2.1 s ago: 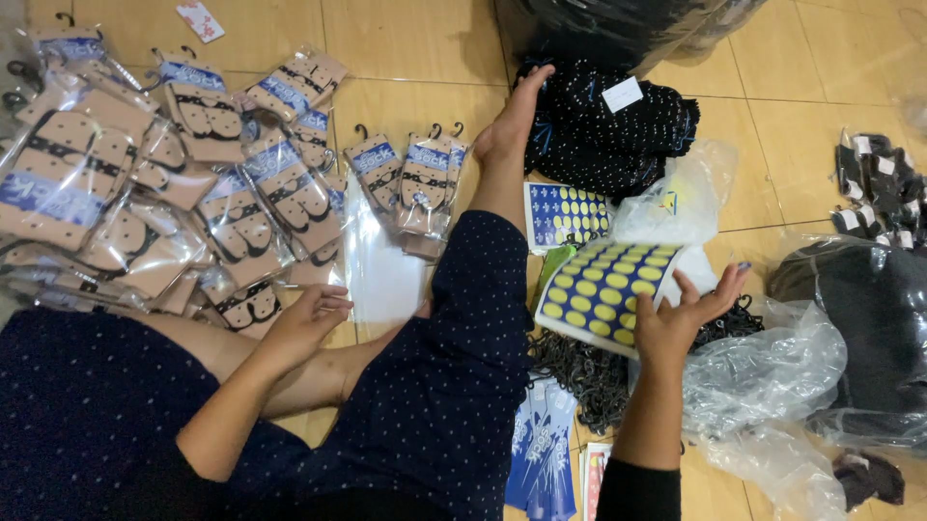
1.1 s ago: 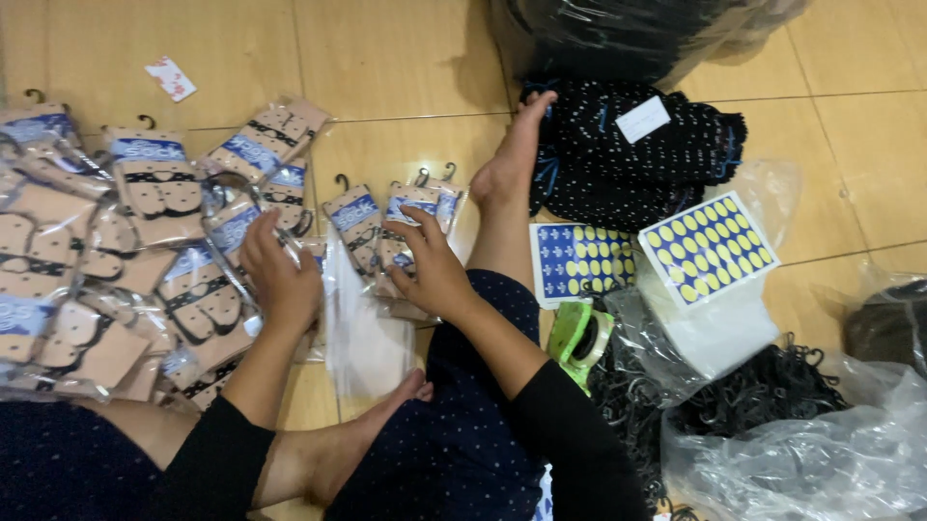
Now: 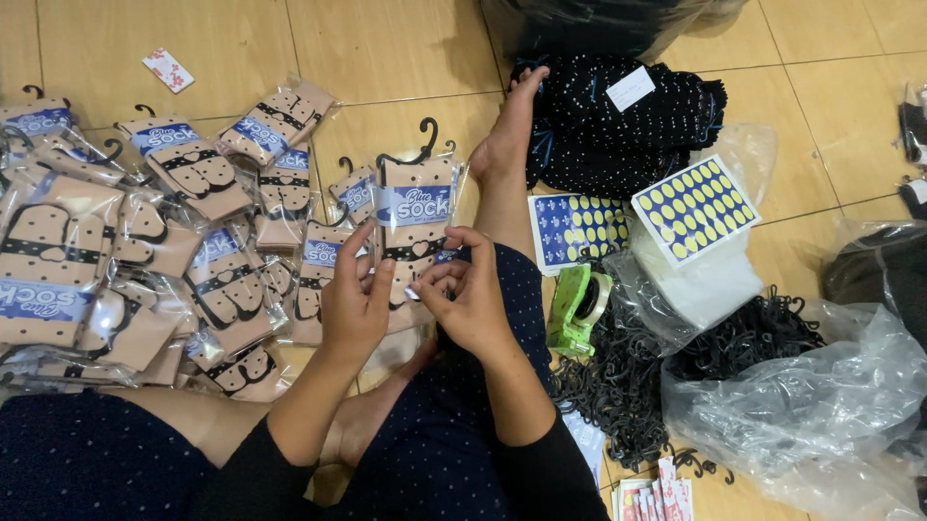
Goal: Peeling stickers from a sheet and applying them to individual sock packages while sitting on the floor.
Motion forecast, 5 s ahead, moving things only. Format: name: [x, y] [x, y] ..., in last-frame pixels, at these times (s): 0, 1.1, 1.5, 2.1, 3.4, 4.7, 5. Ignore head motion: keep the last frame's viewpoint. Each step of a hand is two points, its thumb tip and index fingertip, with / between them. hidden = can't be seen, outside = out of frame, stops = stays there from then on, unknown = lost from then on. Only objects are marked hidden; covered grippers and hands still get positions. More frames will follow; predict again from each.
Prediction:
blue and yellow sticker sheet with logo stickers: [579, 230] [579, 230] [579, 230] [579, 230] [579, 230] [586, 218] [466, 245]
packaged beige socks: [416, 232] [362, 178] stops
packaged beige socks: [277, 123] [348, 181] [334, 220] [391, 235] [376, 204] stops
packaged beige socks: [188, 166] [188, 166] [188, 166] [188, 166] [313, 161] [414, 191] [414, 191]
left hand: [384, 265]/[366, 226] [342, 174]/[355, 172] [359, 241]/[225, 223] [375, 245]/[351, 217] [319, 200]/[305, 201] [403, 238]/[393, 200] [374, 253]/[405, 252]
right hand: [417, 284]/[447, 230] [388, 243]/[366, 234] [401, 264]/[460, 212] [402, 295]/[433, 221] [409, 262]/[410, 244] [553, 243]/[559, 246] [480, 331]/[477, 325]

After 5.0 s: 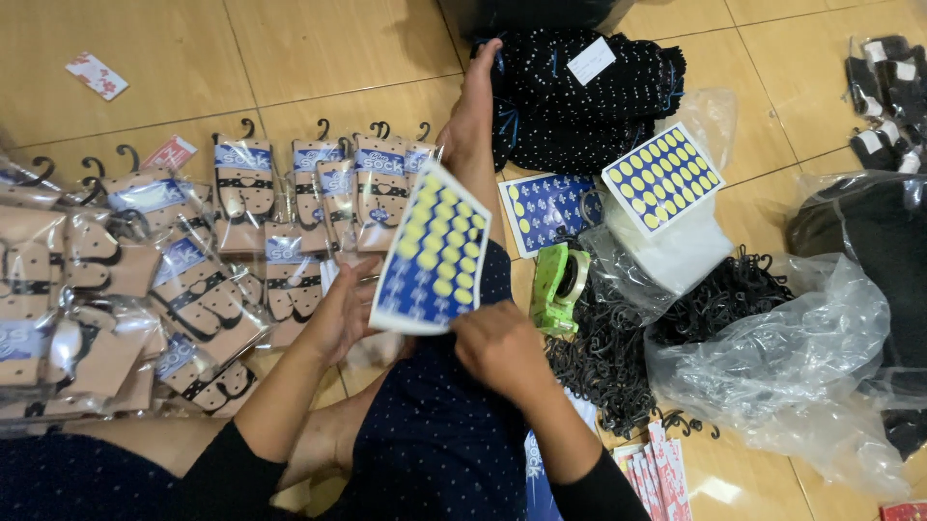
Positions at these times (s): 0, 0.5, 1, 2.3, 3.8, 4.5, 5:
blue and yellow sticker sheet with logo stickers: [433, 249] [353, 384] [310, 477] [347, 465] [324, 405] [311, 352] [311, 352]
packaged beige socks: [243, 192] [243, 192] [243, 192] [243, 192] [243, 192] [220, 125] [347, 180]
left hand: [341, 264]/[374, 258] [353, 466]/[345, 388] [328, 499]/[333, 481] [325, 463]/[330, 413] [275, 306]/[273, 285] [248, 163]/[201, 136] [330, 194]/[322, 182]
right hand: [458, 332]/[455, 326] [418, 440]/[423, 373] [359, 501]/[347, 510] [381, 455]/outside [378, 400]/[399, 351] [354, 284]/[362, 241] [376, 222]/[416, 178]

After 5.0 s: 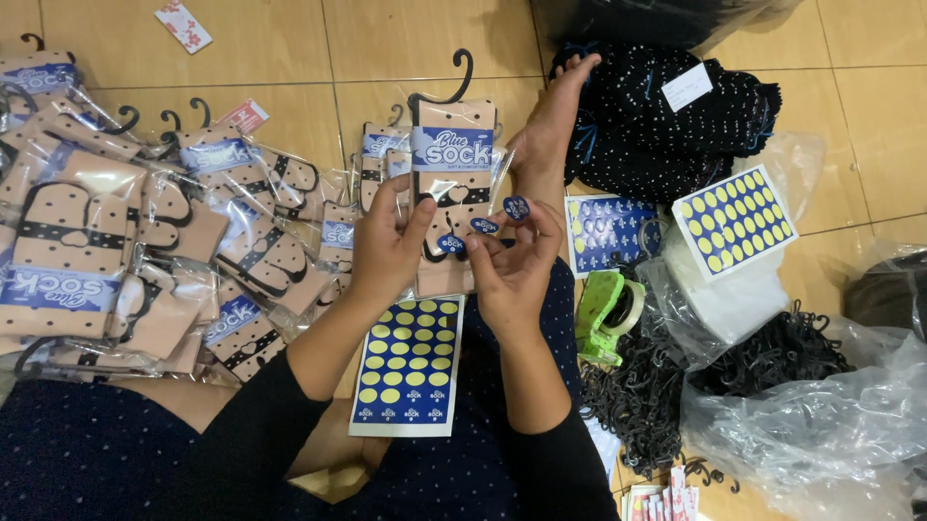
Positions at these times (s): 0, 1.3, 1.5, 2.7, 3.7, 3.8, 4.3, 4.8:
packaged beige socks: [338, 249] [352, 256] [359, 240] [407, 199] [407, 199] [407, 199] hidden hidden
packaged beige socks: [269, 260] [269, 260] [269, 260] [342, 241] [463, 219] [464, 218] [470, 212] [470, 212]
packaged beige socks: [220, 164] [220, 164] [220, 164] [220, 164] [228, 163] [228, 169] [351, 189] [426, 220]
left hand: [428, 201]/[417, 185] [335, 240]/[301, 211] [344, 236]/[301, 204] [328, 232]/[306, 206] [252, 192]/[221, 154] [230, 202]/[179, 159] [296, 185]/[296, 168] [370, 200]/[377, 191]
right hand: [469, 237]/[523, 200] [386, 305]/[392, 262] [417, 286]/[425, 257] [391, 313]/[411, 237] [458, 251]/[480, 203] [459, 250]/[492, 203] [401, 264]/[395, 250] [411, 281]/[424, 251]

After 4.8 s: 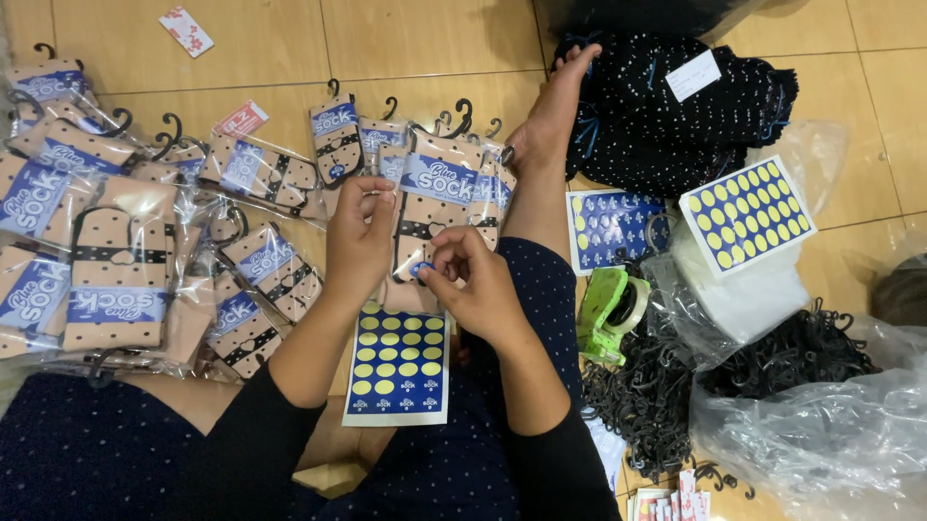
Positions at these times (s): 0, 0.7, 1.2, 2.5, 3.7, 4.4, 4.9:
blue and yellow sticker sheet with logo stickers: [400, 360] [381, 366] [355, 511] [351, 436] [315, 432] [367, 440] [346, 444]
packaged beige socks: [435, 214] [407, 204] stops
left hand: [382, 197]/[389, 188] [384, 376]/[333, 326] [320, 493]/[339, 381] [369, 411]/[377, 373] [389, 408]/[378, 370] [392, 414]/[388, 390] [388, 408]/[386, 385]
right hand: [422, 275]/[435, 246] [427, 325]/[427, 305] [413, 447]/[430, 401] [411, 454]/[414, 469] [399, 439]/[453, 433] [399, 458]/[368, 518] [391, 431]/[438, 448]

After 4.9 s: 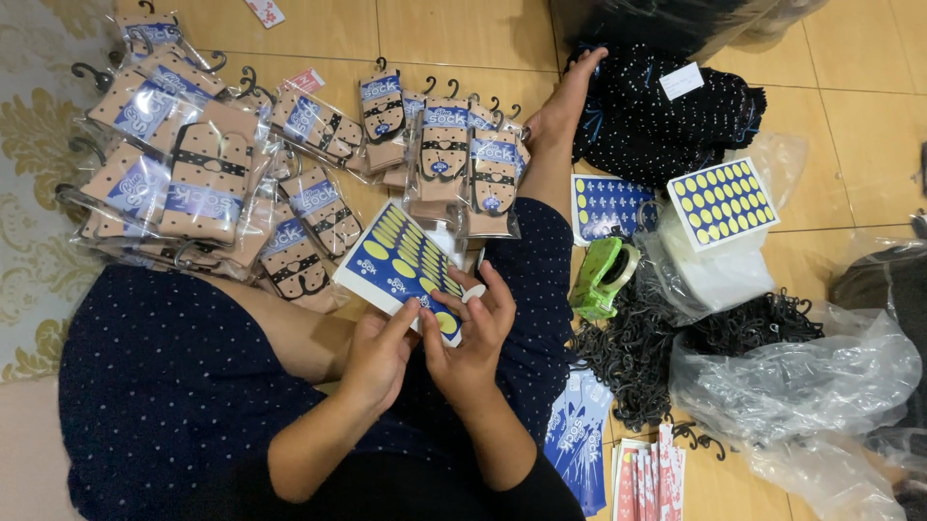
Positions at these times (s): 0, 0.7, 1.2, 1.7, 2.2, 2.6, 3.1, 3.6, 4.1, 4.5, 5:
packaged beige socks: [320, 127] [320, 127] [320, 127] [320, 140] [394, 114] [468, 159] [426, 113] stops
packaged beige socks: [324, 213] [324, 213] [324, 213] [324, 213] [324, 213] [324, 213] [324, 213] [369, 155] [445, 230] [454, 241] [467, 142]
left hand: [419, 295]/[415, 285] [392, 292]/[409, 290] [374, 324]/[342, 302] [334, 164]/[303, 156] [393, 139]/[374, 119] [456, 132]/[426, 88] [415, 141]/[370, 116] [369, 201]/[343, 158] [430, 244]/[450, 192] [437, 260]/[465, 219] [430, 151]/[416, 124]
right hand: [424, 306]/[471, 293] [440, 334]/[482, 330] [448, 268]/[478, 235] [437, 248]/[459, 212] [452, 221]/[481, 181] [477, 189]/[517, 156] [501, 174]/[528, 137] [448, 218]/[478, 155] [434, 249]/[421, 238] [449, 251]/[432, 247] [476, 192]/[487, 149]

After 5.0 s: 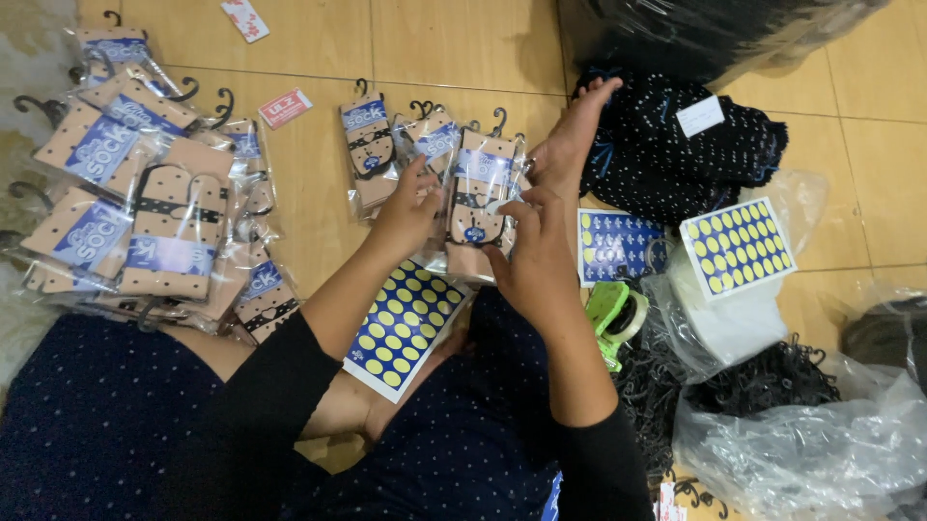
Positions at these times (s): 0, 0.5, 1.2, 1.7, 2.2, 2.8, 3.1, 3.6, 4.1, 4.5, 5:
blue and yellow sticker sheet with logo stickers: [403, 326] [403, 326] [403, 326] [403, 326] [403, 326] [403, 326] [403, 326] [403, 326] [400, 323] [402, 320] [387, 342]
packaged beige socks: [175, 224] [223, 218] [418, 223] [504, 250] [491, 192] [471, 195] [471, 195] hidden hidden hidden hidden
packaged beige socks: [84, 233] [84, 233] [84, 233] [84, 233] [84, 233] [185, 254] [331, 263] [466, 199] [488, 197] stops
left hand: [438, 194]/[424, 159] [237, 252]/[213, 233] [406, 256]/[388, 226] [471, 267]/[461, 238] [369, 211]/[323, 168] [212, 248]/[170, 231] [341, 251]/[300, 210] [459, 193]/[432, 149] [385, 260]/[357, 231] [375, 369]/[385, 291] [386, 461]/[359, 349]
right hand: [487, 248]/[502, 207] [401, 242]/[393, 216] [440, 287]/[455, 228] [492, 294]/[506, 254] [484, 235]/[521, 188] [326, 299]/[321, 293] [374, 317]/[361, 278] [456, 279]/[482, 262] [402, 373]/[398, 373] [451, 425]/[438, 407] [391, 444]/[398, 426]

